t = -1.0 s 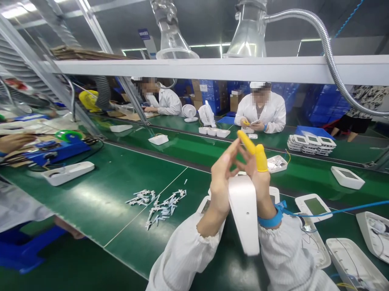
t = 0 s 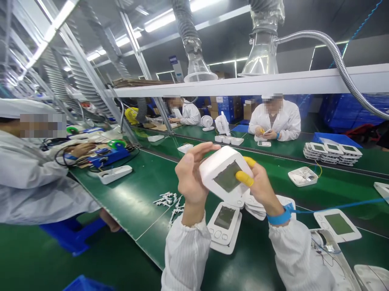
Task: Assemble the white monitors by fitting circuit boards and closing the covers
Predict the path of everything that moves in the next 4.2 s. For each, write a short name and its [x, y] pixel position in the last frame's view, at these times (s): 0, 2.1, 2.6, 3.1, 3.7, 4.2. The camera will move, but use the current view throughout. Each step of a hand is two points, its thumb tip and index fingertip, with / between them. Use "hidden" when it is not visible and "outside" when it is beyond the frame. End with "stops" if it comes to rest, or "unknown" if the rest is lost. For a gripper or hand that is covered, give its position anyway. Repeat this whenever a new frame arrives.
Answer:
assembled white monitor: [226, 174] [228, 171] [277, 171] [298, 174] stops
white back housing with pump and wires: [303, 175] [303, 175] [303, 175] [303, 175] [346, 180] [258, 274]
left hand: [185, 154]/[212, 148] [208, 147]/[219, 156] [240, 156]/[240, 162] [249, 165]/[247, 170] [272, 181]/[266, 183] [255, 253]/[243, 234]
right hand: [234, 175]/[231, 162] [233, 171]/[236, 161] [286, 170]/[289, 170] [350, 188]/[356, 191] [336, 178]/[337, 182] [328, 224]/[326, 218]

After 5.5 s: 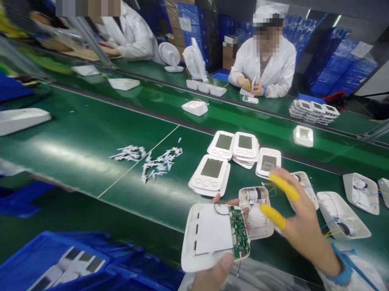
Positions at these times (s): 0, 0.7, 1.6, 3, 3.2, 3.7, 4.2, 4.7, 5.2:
white front cover with screen and circuit board: hidden [239, 222] [244, 226] [246, 223] [245, 223] [247, 222] [247, 227] stops
right hand: [262, 209]/[266, 178] [252, 206]/[245, 206] [265, 211]/[257, 211] [262, 206]/[260, 207] [262, 207]/[259, 209] [263, 205]/[260, 208] [263, 209]/[259, 211] [261, 211]/[259, 216] [262, 212]/[261, 216]

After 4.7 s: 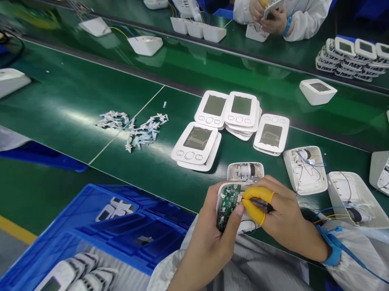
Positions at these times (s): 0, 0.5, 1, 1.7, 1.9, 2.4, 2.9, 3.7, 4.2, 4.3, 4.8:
white front cover with screen and circuit board: [236, 208] [237, 207] [238, 208] [236, 207] [237, 203] [243, 167] [243, 160] [233, 191] [238, 219] [238, 217] [236, 213]
left hand: [242, 201]/[238, 187] [238, 199]/[240, 192] [238, 202]/[240, 199] [237, 197]/[237, 201] [238, 194]/[239, 195] [258, 150]/[259, 143] [263, 144]/[253, 130] [230, 180]/[240, 180] [238, 203]/[246, 203] stops
right hand: [247, 197]/[244, 202] [249, 198]/[245, 203] [247, 198]/[246, 206] [246, 198]/[242, 205] [243, 194]/[239, 198] [254, 237]/[244, 238] [235, 235]/[229, 228] [253, 189]/[244, 185] [248, 201]/[244, 203] [248, 204]/[243, 206] [252, 203]/[246, 205]

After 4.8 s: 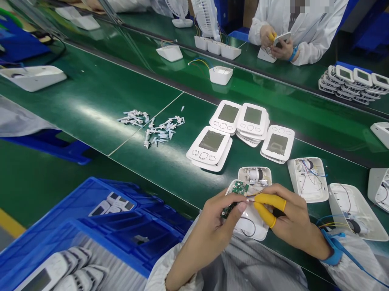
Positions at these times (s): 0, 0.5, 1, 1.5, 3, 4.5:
left hand: [247, 203]/[256, 203] [247, 204]/[253, 211] [246, 202]/[256, 201] [249, 202]/[255, 210] [240, 202]/[241, 185] [250, 199]/[243, 173]
right hand: [260, 202]/[256, 203] [258, 206]/[254, 206] [261, 206]/[254, 202] [259, 210]/[253, 208] [262, 207]/[260, 213] [261, 204]/[259, 202]

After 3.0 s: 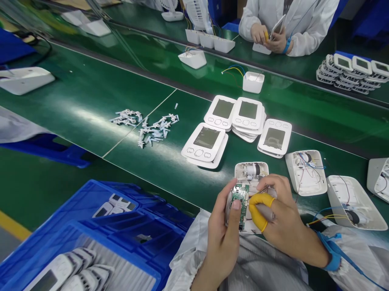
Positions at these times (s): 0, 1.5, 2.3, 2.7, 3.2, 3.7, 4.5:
white front cover with screen and circuit board: [244, 208] [245, 201] [268, 200] [283, 199] [277, 189] [255, 189] [259, 186]
left hand: [236, 198]/[237, 181] [246, 194]/[239, 169] [269, 201]/[307, 210] [278, 203]/[296, 191] [263, 185]/[270, 187] [231, 198]/[242, 190] [239, 195]/[246, 190]
right hand: [259, 202]/[256, 208] [257, 199]/[255, 197] unknown

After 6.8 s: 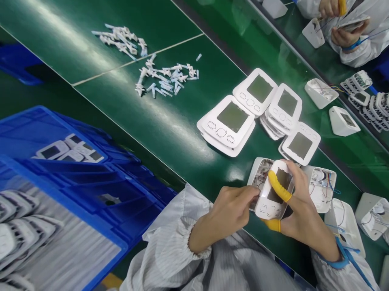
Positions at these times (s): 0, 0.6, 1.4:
left hand: [247, 195]/[260, 202] [245, 195]/[256, 205] [249, 194]/[253, 183]

